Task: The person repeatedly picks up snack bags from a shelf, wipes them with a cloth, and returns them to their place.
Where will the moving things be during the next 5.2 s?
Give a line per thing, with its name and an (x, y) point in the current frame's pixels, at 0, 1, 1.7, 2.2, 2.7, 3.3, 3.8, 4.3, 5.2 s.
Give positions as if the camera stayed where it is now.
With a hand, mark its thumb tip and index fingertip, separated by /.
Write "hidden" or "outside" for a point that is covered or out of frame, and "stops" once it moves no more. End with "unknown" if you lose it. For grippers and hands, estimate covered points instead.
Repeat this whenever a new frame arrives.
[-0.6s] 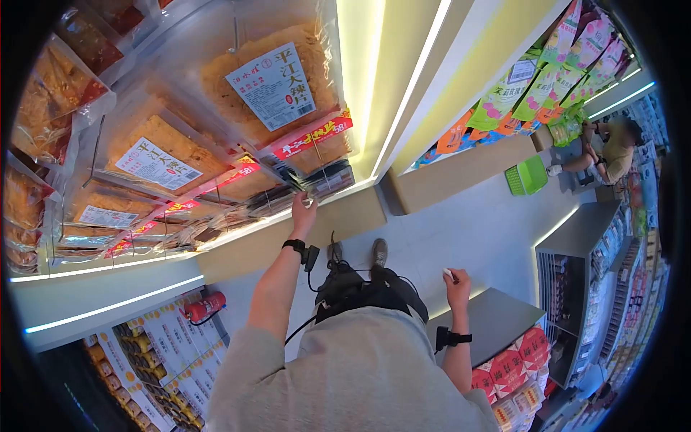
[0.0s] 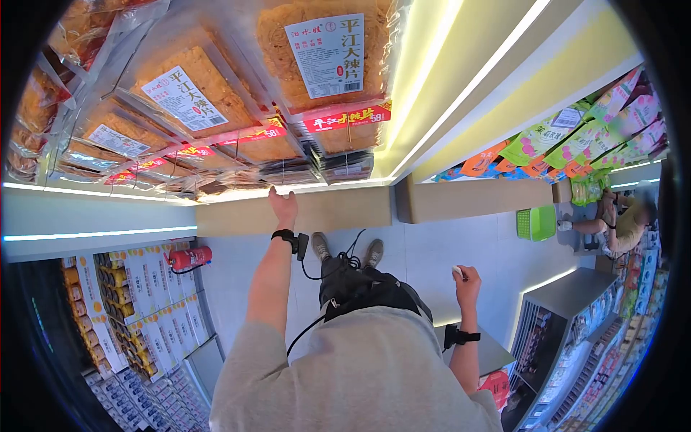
clear snack bag with red label: (287, 178) (287, 178) (286, 176) (296, 182) (284, 212) (283, 232) (267, 224) (250, 214) (275, 244)
small white cloth: (458, 270) (387, 286) (379, 291) (382, 298) (369, 278) (295, 248) (259, 244) (257, 264) (216, 254)
left hand: (293, 192)/(273, 184) (267, 190)/(263, 170) (272, 194)/(272, 179) (279, 193)/(276, 186) (262, 198)/(263, 190) (248, 241)/(262, 231) (236, 243)/(250, 233) (215, 225)/(223, 209) (242, 269)/(249, 249)
right hand: (455, 272)/(458, 267) (385, 288)/(388, 284) (376, 293)/(380, 289) (378, 300)/(382, 296) (367, 280)/(370, 275) (292, 252)/(294, 240) (271, 252)/(256, 238) (268, 275)/(254, 260) (237, 262)/(220, 249)

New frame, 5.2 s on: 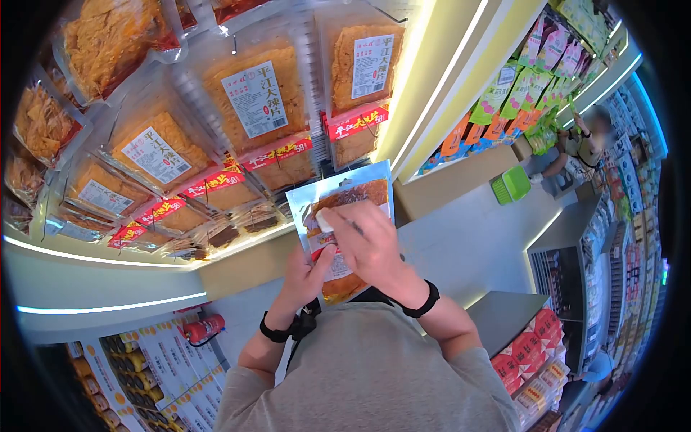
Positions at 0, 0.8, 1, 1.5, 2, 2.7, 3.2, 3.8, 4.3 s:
clear snack bag with red label: (345, 227) (366, 221) (368, 226) (327, 238) (304, 231) (307, 227) (302, 205) stops
small white cloth: (325, 220) (408, 224) (397, 231) (352, 240) (374, 241) (390, 246) (392, 240) (394, 245) (379, 265)
left hand: (330, 251)/(329, 232) (336, 245)/(337, 230) (339, 245)/(342, 236) (305, 238)/(300, 230) (288, 225)/(281, 216) (296, 221)/(288, 219) (291, 213)/(282, 211) (288, 247)/(289, 247) (278, 307)/(280, 307)
right hand: (344, 224)/(335, 206) (406, 225)/(404, 214) (397, 237)/(394, 225) (356, 245)/(350, 236) (372, 243)/(368, 237) (392, 248)/(388, 241) (395, 242)/(390, 236) (394, 246)/(391, 241) (377, 267)/(376, 263)

